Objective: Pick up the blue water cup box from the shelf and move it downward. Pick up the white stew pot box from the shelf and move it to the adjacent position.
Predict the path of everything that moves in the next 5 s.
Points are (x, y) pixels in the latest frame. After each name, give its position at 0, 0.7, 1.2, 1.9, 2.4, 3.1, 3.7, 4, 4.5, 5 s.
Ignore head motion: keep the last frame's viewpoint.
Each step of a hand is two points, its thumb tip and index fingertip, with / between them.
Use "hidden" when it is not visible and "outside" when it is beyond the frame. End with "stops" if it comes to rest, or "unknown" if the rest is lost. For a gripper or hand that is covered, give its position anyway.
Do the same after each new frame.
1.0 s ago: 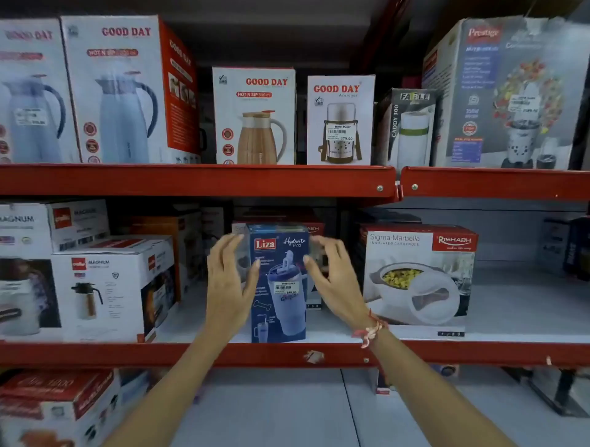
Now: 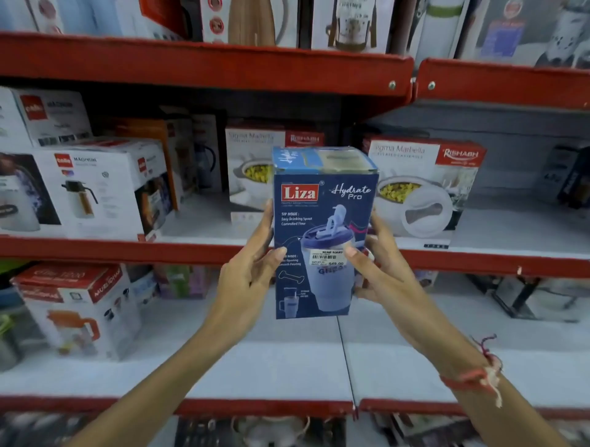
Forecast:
blue Liza water cup box: (322, 235) (325, 337) (321, 333) (323, 329) stops
white and red Rishabh casserole box: (422, 194) (422, 194) (422, 194) (422, 194) (422, 194) (404, 188) (344, 224) (320, 202) (278, 182) (273, 189)
left hand: (283, 249)/(273, 202) (300, 352)/(294, 318) (298, 358)/(285, 327) (307, 273)/(314, 257) (373, 200)/(342, 178) (341, 207)/(335, 173) (251, 261)/(250, 212) (235, 236)/(231, 194) (223, 204)/(216, 176) (223, 211)/(216, 187)
right hand: (349, 244)/(359, 202) (345, 352)/(351, 325) (347, 348)/(344, 334) (398, 269)/(392, 251) (455, 192)/(480, 179) (458, 195)/(467, 168) (429, 250)/(447, 198) (395, 226)/(413, 179) (326, 196)/(341, 164) (315, 203)/(330, 174)

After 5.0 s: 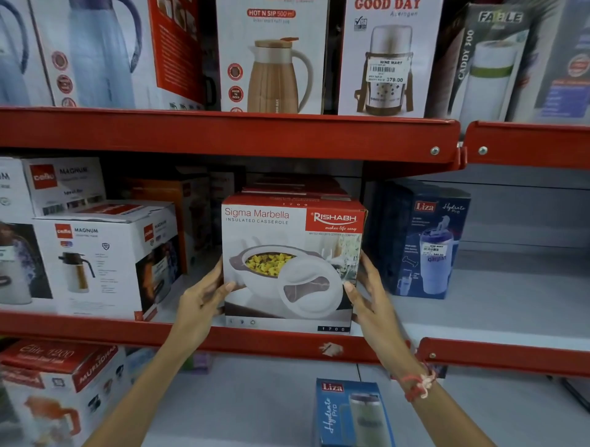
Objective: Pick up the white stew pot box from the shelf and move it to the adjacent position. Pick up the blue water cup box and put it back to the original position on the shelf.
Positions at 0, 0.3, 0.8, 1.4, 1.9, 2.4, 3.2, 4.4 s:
blue Liza water cup box: (353, 420) (353, 420) (353, 420) (353, 420) outside outside (471, 310) (465, 270)
left hand: (233, 288)/(228, 257) (232, 287)/(228, 257) (229, 315)/(225, 288) outside/(294, 421) outside/(324, 437) outside/(337, 390) (426, 307)/(417, 264) (449, 265)/(421, 241)
right hand: (343, 282)/(360, 248) (343, 284)/(361, 251) (369, 321)/(375, 289) outside/(392, 420) outside/(385, 417) outside/(431, 377) (545, 307)/(533, 251) (504, 265)/(505, 238)

